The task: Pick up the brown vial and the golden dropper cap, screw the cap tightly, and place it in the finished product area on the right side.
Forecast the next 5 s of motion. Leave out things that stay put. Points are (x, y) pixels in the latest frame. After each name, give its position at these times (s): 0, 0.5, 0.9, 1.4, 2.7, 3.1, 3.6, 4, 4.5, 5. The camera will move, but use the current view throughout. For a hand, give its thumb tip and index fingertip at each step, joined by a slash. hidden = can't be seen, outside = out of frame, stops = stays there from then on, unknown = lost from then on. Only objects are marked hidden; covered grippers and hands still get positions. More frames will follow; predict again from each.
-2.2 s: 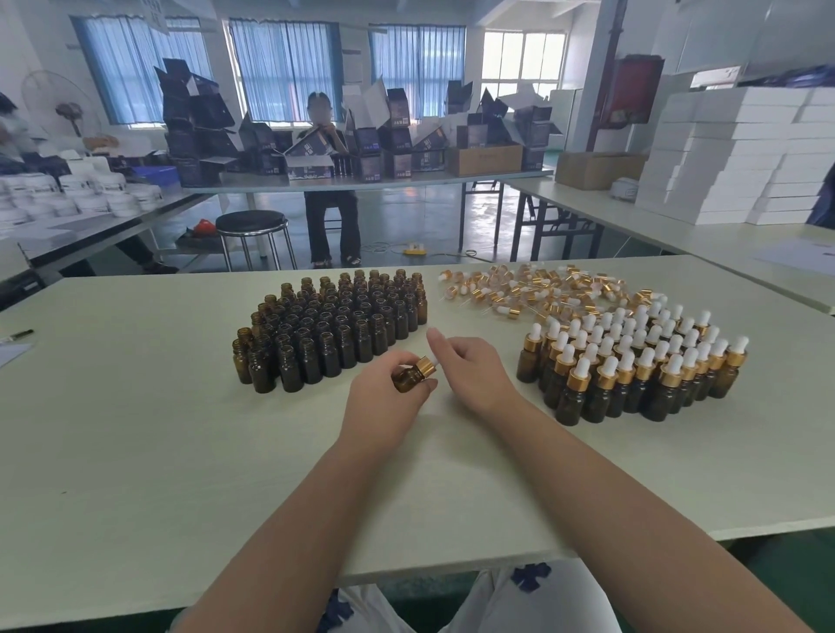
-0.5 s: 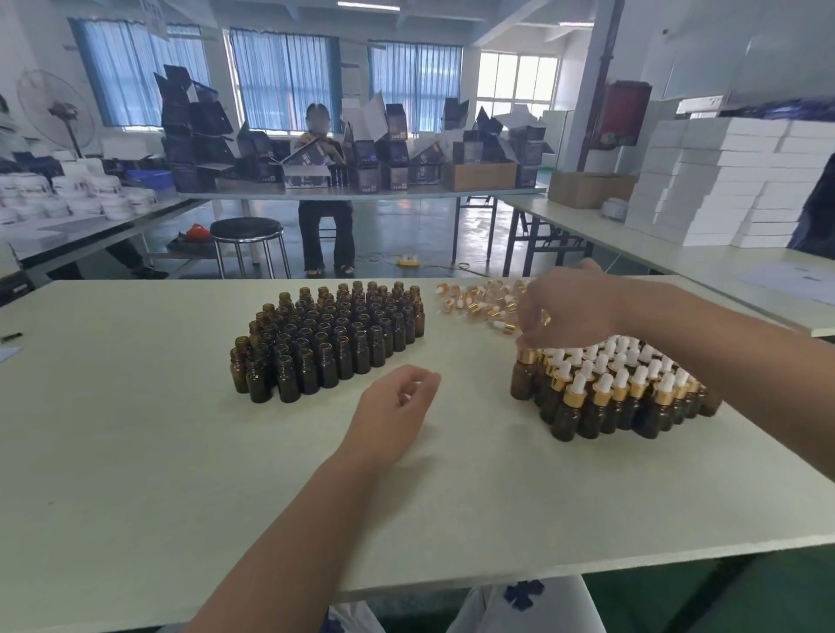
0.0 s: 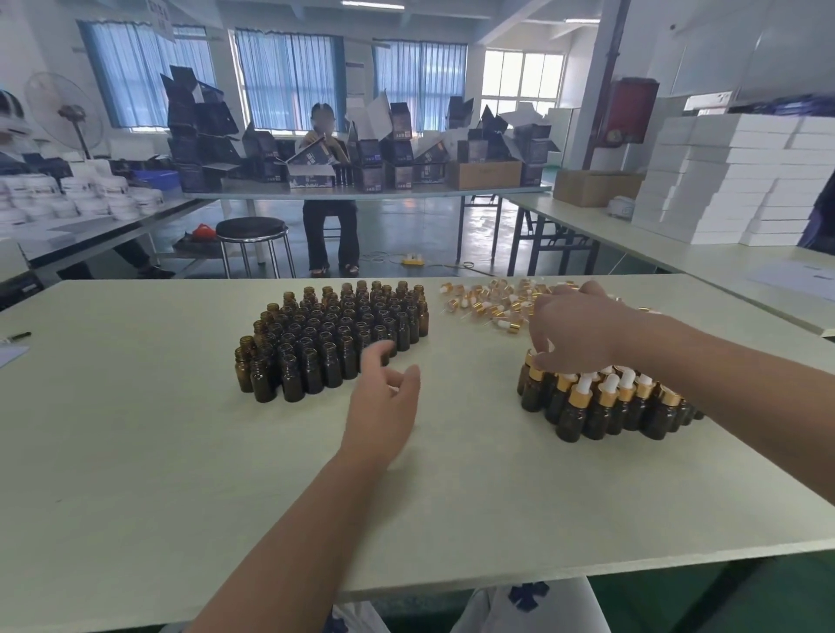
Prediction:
brown glass vial: (292, 381) (292, 381) (292, 381) (287, 367) (294, 358) (413, 367) (404, 378) stops
gold dropper cap with white bulb: hidden hidden hidden hidden (510, 271) (482, 268) (448, 352) (457, 348) (428, 369) (427, 371)
left hand: (411, 363)/(397, 341) (308, 381)/(252, 360) (305, 381)/(252, 361) (302, 382)/(258, 375) (308, 352)/(296, 349) (427, 364)/(418, 378) (414, 381)/(418, 362) (411, 380)/(419, 361) (418, 388)/(418, 366) (417, 389)/(418, 371)
right hand: (524, 352)/(539, 346) (503, 312)/(497, 306) (502, 329)/(496, 316) (514, 331)/(499, 329) (511, 272)/(494, 271) (481, 235)/(485, 253) (459, 330)/(453, 342) (467, 328)/(460, 337) (437, 358)/(433, 351) (437, 358)/(434, 363)

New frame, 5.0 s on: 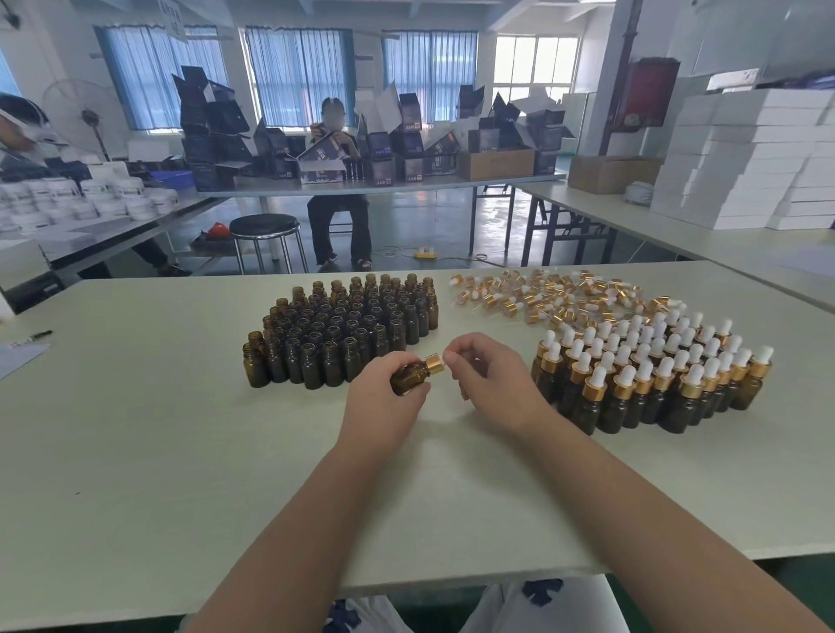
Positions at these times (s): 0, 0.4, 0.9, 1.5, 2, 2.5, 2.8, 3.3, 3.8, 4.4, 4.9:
brown glass vial: (410, 377) (409, 377) (411, 380) (414, 380) (413, 379) (482, 378) (537, 392) (549, 398) stops
gold dropper cap with white bulb: (436, 364) (436, 365) (436, 368) (438, 371) (438, 366) (482, 346) (538, 365) (556, 371) stops
left hand: (425, 382)/(426, 363) (428, 382)/(427, 362) (429, 384)/(429, 362) (434, 387)/(434, 369) (432, 381)/(430, 365) (415, 352)/(431, 352) (421, 361)/(443, 381) (400, 356)/(420, 364) (278, 384)/(233, 370) (289, 385)/(243, 358) (288, 376)/(278, 356)
right hand: (445, 350)/(442, 355) (446, 353)/(442, 357) (444, 352)/(443, 365) (446, 350)/(451, 372) (445, 354)/(444, 360) (471, 324)/(469, 326) (520, 351)/(525, 349) (547, 356)/(539, 347) (583, 311)/(585, 307) (553, 319)/(571, 322) (561, 327)/(553, 317)

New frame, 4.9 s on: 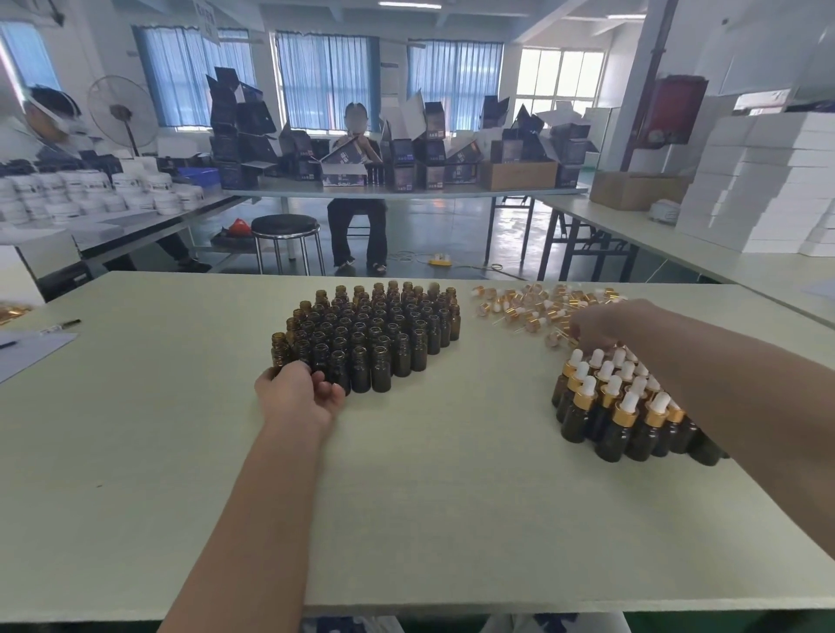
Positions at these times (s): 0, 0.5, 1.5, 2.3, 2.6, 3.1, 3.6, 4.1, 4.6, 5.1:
brown glass vial: (282, 364) (280, 361) (419, 376) (422, 383) (422, 383) (426, 386) (427, 389) (423, 387) (472, 389) (515, 442)
gold dropper cap with white bulb: (573, 334) (562, 302) (464, 350) (448, 365) (448, 366) (452, 376) (452, 381) (449, 374) (487, 339) (513, 393)
left hand: (309, 380)/(300, 360) (305, 380)/(301, 369) (420, 385)/(432, 364) (430, 388)/(440, 362) (431, 388)/(442, 357) (433, 392)/(443, 365) (434, 394)/(446, 369) (434, 393)/(440, 366) (434, 359)/(454, 366) (506, 445)/(507, 422)
right hand: (587, 346)/(578, 335) (560, 314)/(557, 301) (478, 338)/(468, 339) (460, 355)/(451, 350) (457, 354)/(451, 361) (459, 347)/(474, 383) (463, 347)/(478, 389) (459, 354)/(462, 371) (481, 313)/(481, 323) (521, 375)/(517, 380)

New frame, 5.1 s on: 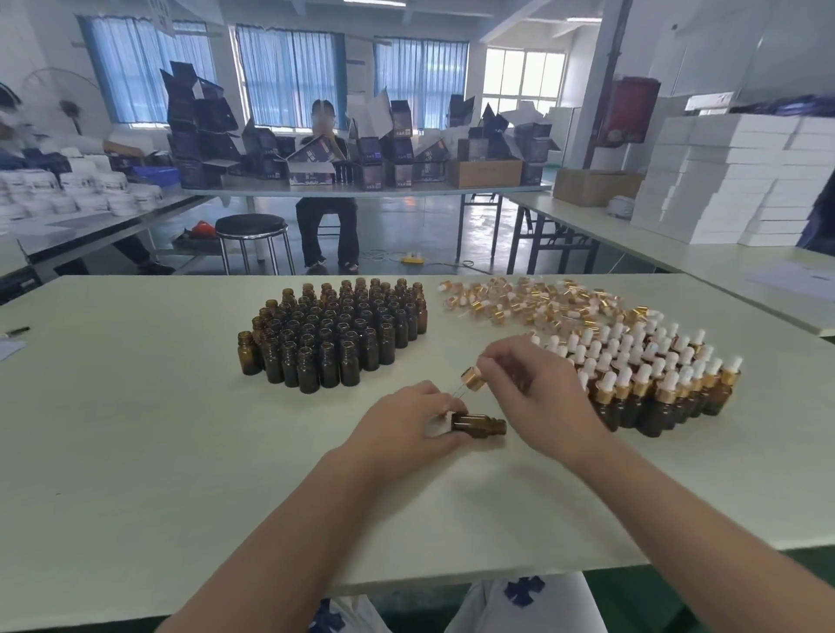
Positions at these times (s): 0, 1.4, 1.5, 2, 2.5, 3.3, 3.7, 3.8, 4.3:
brown glass vial: (478, 426) (425, 374) (425, 375) (426, 381) (429, 381) (431, 382) (429, 383) (429, 383) (431, 376)
gold dropper cap with white bulb: (472, 378) (458, 369) (458, 369) (457, 379) (460, 380) (459, 378) (459, 382) (460, 382) (461, 374)
left hand: (470, 429)/(470, 408) (421, 385)/(425, 362) (420, 386)/(424, 363) (420, 391)/(428, 368) (424, 393)/(430, 369) (426, 392)/(432, 370) (425, 394)/(430, 372) (424, 393)/(431, 371) (417, 380)/(431, 370)
right hand: (479, 361)/(476, 366) (468, 371)/(464, 359) (470, 370)/(464, 359) (466, 370)/(465, 389) (471, 366)/(470, 387) (472, 366)/(473, 378) (468, 368)/(471, 394) (469, 367)/(471, 394) (471, 365)/(471, 378)

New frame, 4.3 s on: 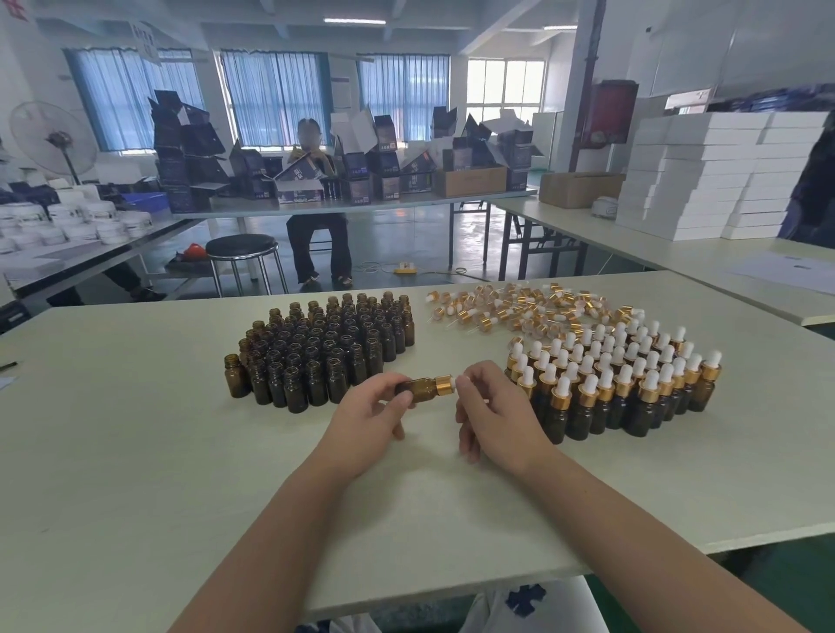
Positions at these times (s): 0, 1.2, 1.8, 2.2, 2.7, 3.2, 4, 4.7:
brown glass vial: (416, 389) (509, 346) (513, 351) hidden hidden hidden hidden hidden
gold dropper cap with white bulb: (445, 385) (512, 325) hidden hidden hidden hidden hidden hidden
brown glass vial: (296, 393) (296, 393) (296, 393) (296, 393) (296, 393) (296, 393) (290, 370) (375, 384)
gold dropper cap with white bulb: hidden hidden hidden hidden hidden (521, 306) (395, 290) (418, 331)
left hand: (403, 394)/(416, 382) (309, 364)/(321, 379) (309, 363)/(319, 382) (308, 365)/(319, 382) (313, 378)/(292, 356) (310, 379)/(280, 366) (299, 360)/(289, 359) (392, 379)/(391, 368)
right hand: (455, 376)/(456, 388) (507, 310)/(513, 315) (515, 328)/(529, 335) (525, 308)/(539, 325) (535, 338)/(545, 330) (515, 302)/(526, 304) (389, 278)/(391, 274) (423, 323)/(423, 302)

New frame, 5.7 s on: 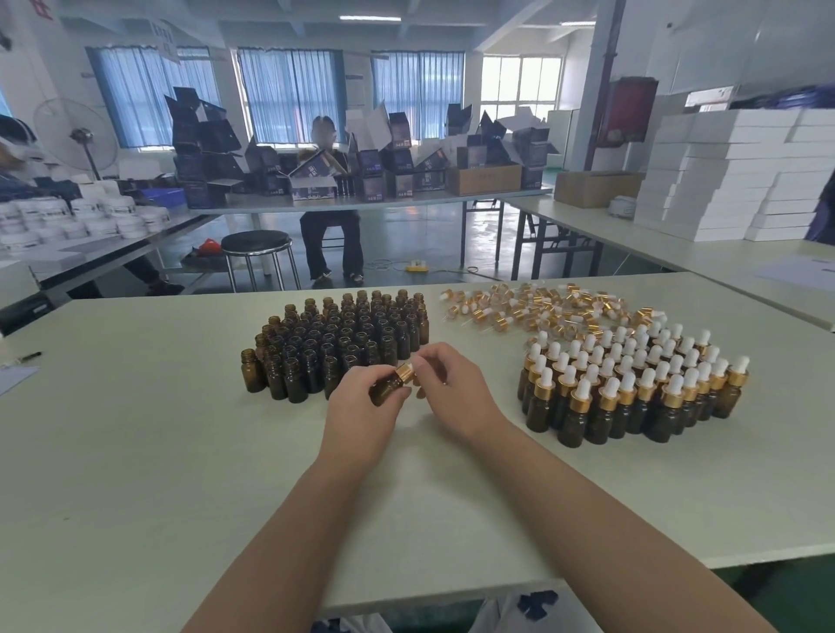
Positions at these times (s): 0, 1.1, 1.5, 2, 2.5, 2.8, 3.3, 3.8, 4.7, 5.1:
brown glass vial: (385, 388) (391, 394) (394, 394) (395, 390) (471, 418) (548, 428) (554, 427) stops
gold dropper cap with white bulb: (407, 372) (413, 383) (418, 385) (414, 380) (479, 393) (548, 400) (563, 402) stops
left hand: (405, 386)/(401, 367) (413, 392)/(411, 374) (416, 394)/(412, 376) (411, 387)/(417, 384) (415, 387)/(428, 390) (419, 395)/(429, 402) (422, 404)/(431, 407) (354, 371)/(348, 347) (369, 374)/(354, 357) (374, 375)/(365, 367)
right hand: (413, 355)/(408, 362) (422, 349)/(446, 384) (424, 352)/(446, 388) (417, 349)/(429, 380) (463, 366)/(471, 372) (523, 371)/(526, 373) (544, 377)/(544, 379) (552, 311)/(551, 316) (584, 315)/(585, 314) (564, 330)/(576, 316)

